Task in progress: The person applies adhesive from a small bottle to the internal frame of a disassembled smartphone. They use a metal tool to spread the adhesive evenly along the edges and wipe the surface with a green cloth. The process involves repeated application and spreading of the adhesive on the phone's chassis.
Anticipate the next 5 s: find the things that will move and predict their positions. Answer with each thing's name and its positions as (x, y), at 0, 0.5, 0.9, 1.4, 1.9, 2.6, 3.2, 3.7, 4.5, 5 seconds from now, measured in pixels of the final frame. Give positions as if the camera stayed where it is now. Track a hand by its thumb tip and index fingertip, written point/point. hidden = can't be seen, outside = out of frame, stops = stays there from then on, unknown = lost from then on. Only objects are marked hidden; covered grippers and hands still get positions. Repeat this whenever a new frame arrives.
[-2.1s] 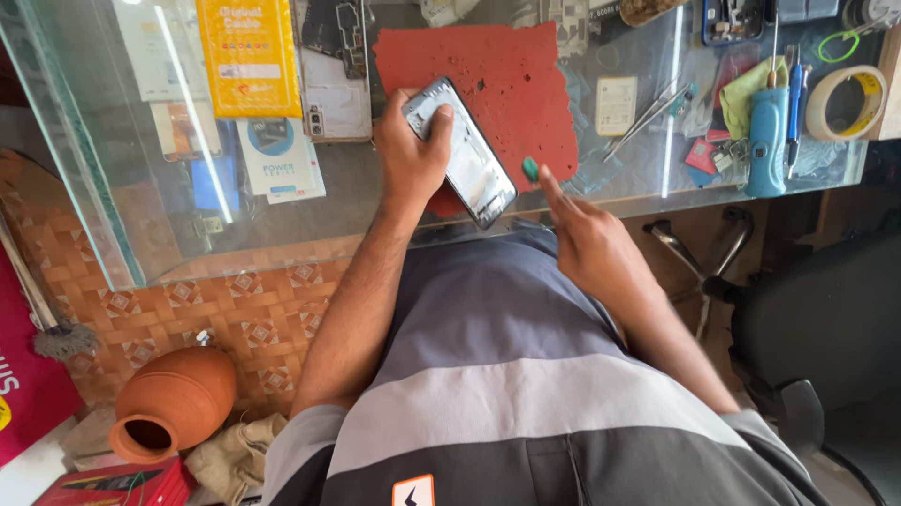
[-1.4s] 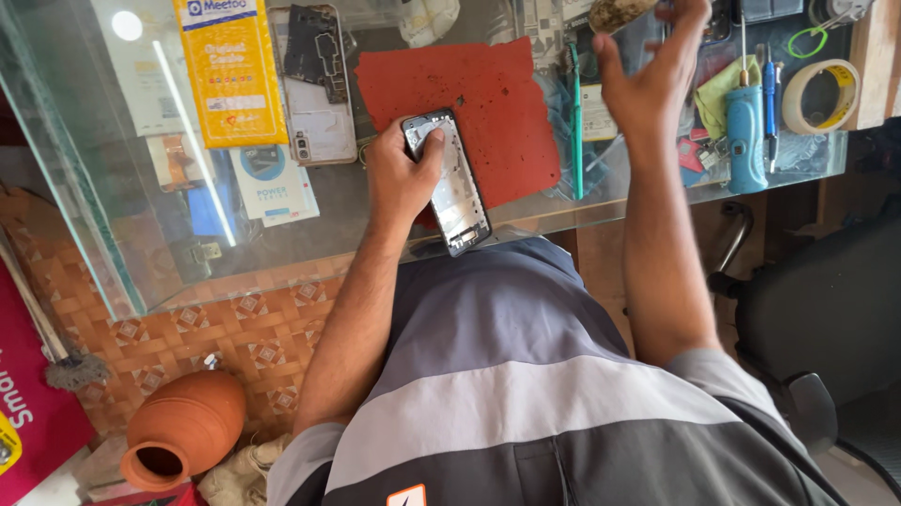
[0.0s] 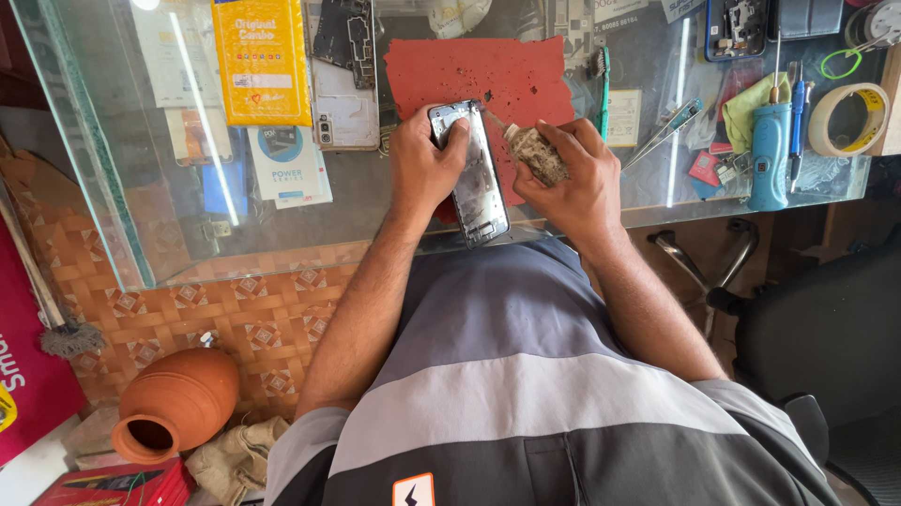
disassembled smartphone frame: (470, 171) (459, 159) (450, 138) (450, 139) (466, 166) stops
small crusty adhesive bottle with nozzle: (536, 153) (572, 255) (551, 260) (565, 242) (698, 72) (686, 64) stops
metal tweezers: (659, 136) (659, 136) (659, 136) (659, 136) (659, 136) (692, 153) (509, 106) (507, 109) (514, 110) (518, 157)
left hand: (461, 122)/(457, 117) (449, 106)/(444, 109) (429, 101)/(425, 91) (429, 102)/(425, 92) (462, 116)/(458, 115) stops
right hand: (523, 166)/(540, 124) (560, 270)/(573, 227) (538, 274)/(548, 230) (550, 256)/(565, 214) (673, 87)/(728, 56) (670, 148)/(687, 151) (524, 126)/(494, 97) (507, 134)/(488, 97) (511, 129)/(492, 105) (525, 173)/(502, 155)

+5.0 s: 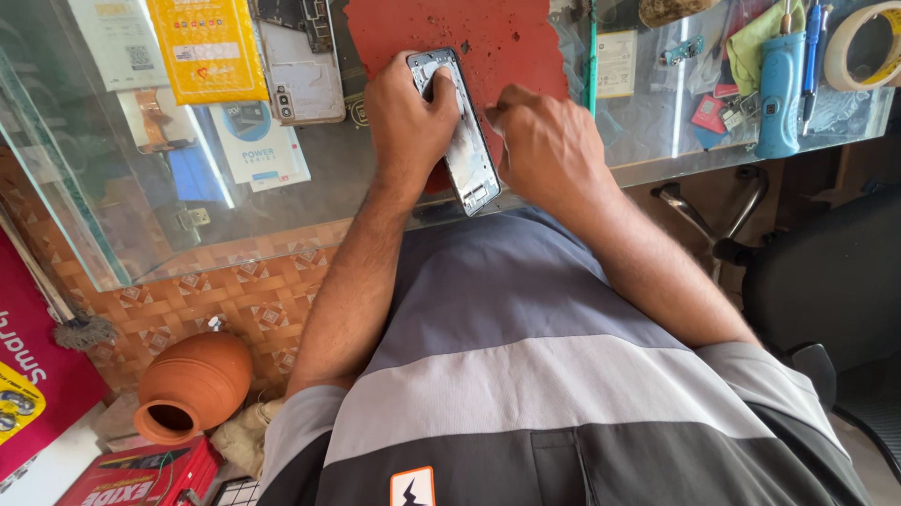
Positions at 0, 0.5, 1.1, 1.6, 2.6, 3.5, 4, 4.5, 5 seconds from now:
metal tweezers: (498, 124) (557, 154) (526, 55) (549, 74) (559, 131) (508, 104) (504, 109) (507, 107) (508, 102)
right hand: (517, 135)/(489, 115) (565, 174)/(545, 130) (542, 86)/(514, 24) (567, 105)/(552, 27) (522, 106)/(528, 97) (469, 70)/(477, 69) (468, 73)/(478, 74) (471, 72)/(485, 77) (476, 75)/(491, 81)

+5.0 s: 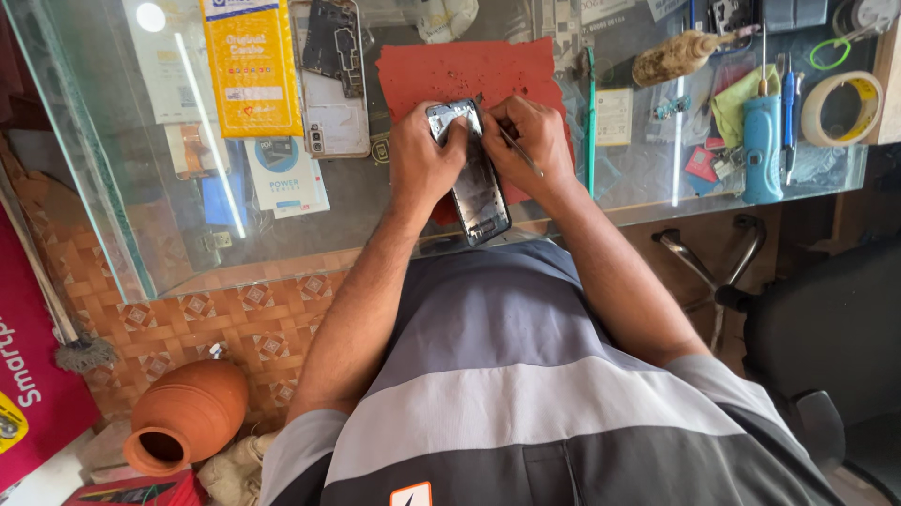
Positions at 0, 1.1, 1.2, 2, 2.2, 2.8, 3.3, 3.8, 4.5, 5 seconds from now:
disassembled smartphone frame: (469, 171) (469, 172) (467, 171) (467, 173) (469, 173) (468, 173) (466, 175) (466, 172) (455, 142) (461, 158)
metal tweezers: (515, 146) (512, 151) (509, 151) (508, 149) (512, 151) (511, 155) (509, 158) (538, 212) (566, 194) (553, 180)
left hand: (461, 119)/(454, 112) (460, 118)/(453, 111) (458, 118)/(451, 113) (460, 118)/(453, 110) (462, 118)/(453, 110) (460, 119)/(455, 111) (459, 120)/(452, 113) (459, 118)/(450, 116) (450, 139)/(393, 103) (457, 163)/(408, 114)
right hand: (487, 123)/(500, 129) (480, 119)/(487, 120) (479, 122)/(486, 121) (483, 118)/(495, 124) (485, 116)/(493, 121) (485, 122)/(497, 127) (484, 126)/(500, 133) (506, 189)/(522, 196) (540, 163)/(543, 164) (528, 149)/(532, 147)

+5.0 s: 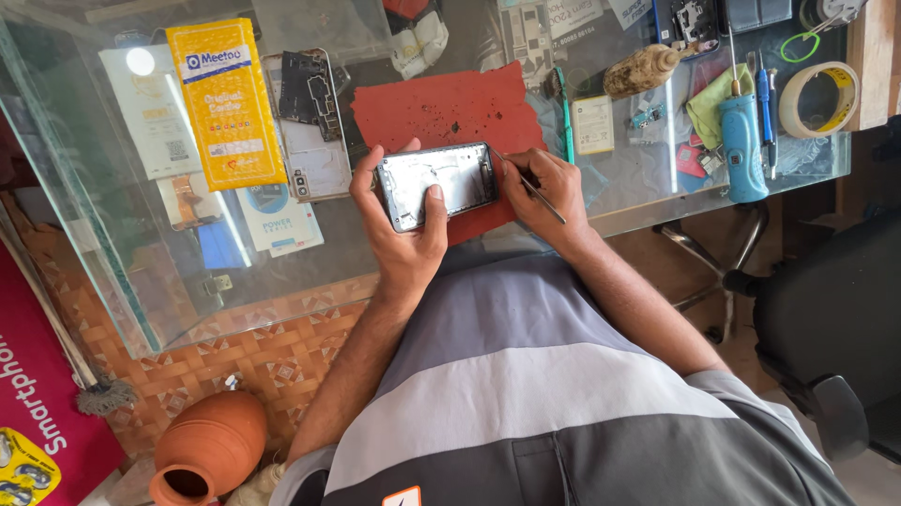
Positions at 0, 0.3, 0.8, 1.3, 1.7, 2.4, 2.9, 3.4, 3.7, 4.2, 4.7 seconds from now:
metal tweezers: (535, 193) (531, 193) (528, 199) (527, 196) (529, 202) (532, 201) (532, 204) (520, 210) (527, 214) (532, 223) (538, 226)
right hand: (507, 165)/(511, 162) (504, 167)/(508, 165) (499, 173)/(511, 175) (497, 167)/(510, 172) (499, 174)/(515, 181) (502, 168)/(513, 175) (503, 172)/(515, 178) (497, 180)/(506, 179) (500, 182)/(514, 185) (502, 193)/(521, 197) (508, 197)/(525, 201)

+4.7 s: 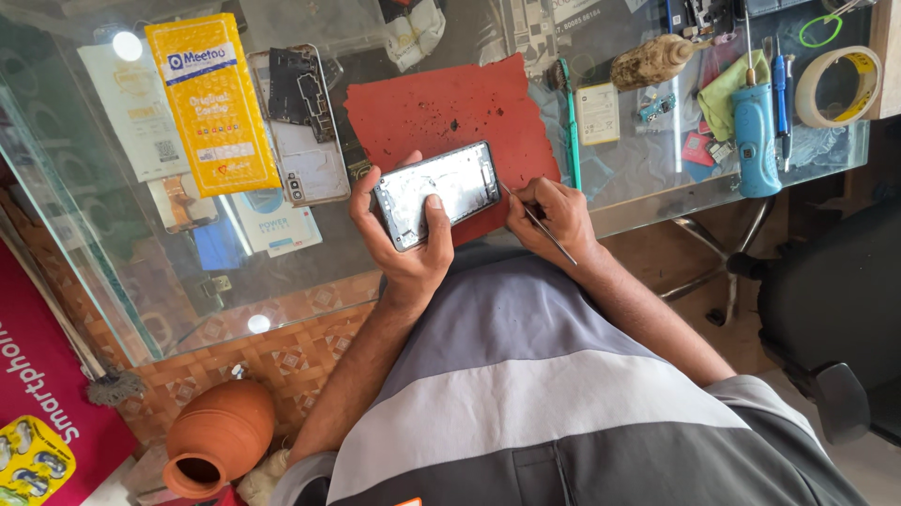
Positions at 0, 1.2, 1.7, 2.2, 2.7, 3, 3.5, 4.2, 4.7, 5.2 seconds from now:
green toothbrush: (574, 132) (574, 132) (574, 132) (550, 156) (512, 196) (522, 219) (507, 182) (519, 215) (513, 184) (475, 157)
metal tweezers: (542, 228) (531, 222) (636, 131) (623, 155) stops
left hand: (432, 197)/(378, 166) (432, 197)/(379, 165) (419, 196)/(352, 168) (413, 193)/(355, 166) (416, 195)/(360, 170) (413, 194)/(356, 166) (416, 192)/(362, 163) (415, 190)/(359, 164) (430, 146)/(418, 135) (431, 143)/(417, 132)
right hand: (511, 198)/(528, 203) (508, 197)/(520, 197) (639, 147)/(621, 114) (549, 169)/(546, 127) (522, 217)/(501, 161) (530, 232)/(508, 174) (517, 205)/(497, 149) (524, 230)/(503, 177) (514, 199)/(486, 143) (481, 165)/(455, 113)

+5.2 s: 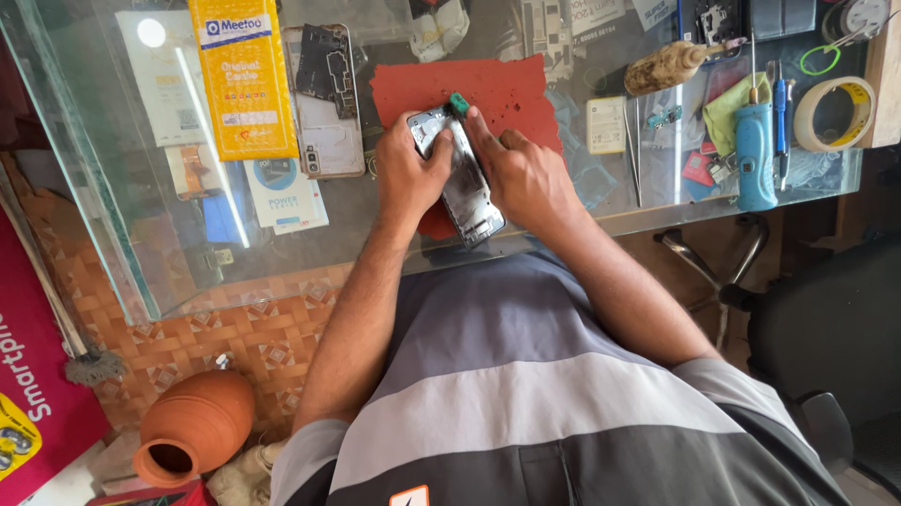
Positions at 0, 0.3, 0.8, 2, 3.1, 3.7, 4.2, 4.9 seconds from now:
disassembled smartphone frame: (456, 176) (455, 171) (452, 173) (447, 158) (444, 156) (450, 159) (447, 159) (444, 151)
green toothbrush: (490, 146) (536, 228) (546, 247) (517, 272) (619, 113) stops
small crusty adhesive bottle with nozzle: (664, 67) (664, 67) (664, 67) (664, 67) (529, 146) (514, 139) (517, 148) (554, 222)
left hand: (447, 131)/(434, 120) (444, 127)/(432, 118) (444, 128)/(432, 117) (428, 129)/(416, 116) (457, 155)/(420, 127) (456, 157)/(423, 109) (453, 156)/(429, 116) (448, 149)/(423, 110)
right hand: (494, 156)/(474, 102) (544, 241)/(507, 188) (551, 264)/(520, 212) (530, 280)/(495, 237) (513, 156)/(538, 114) (503, 151)/(518, 110) (505, 159)/(522, 120) (543, 237)/(553, 196)

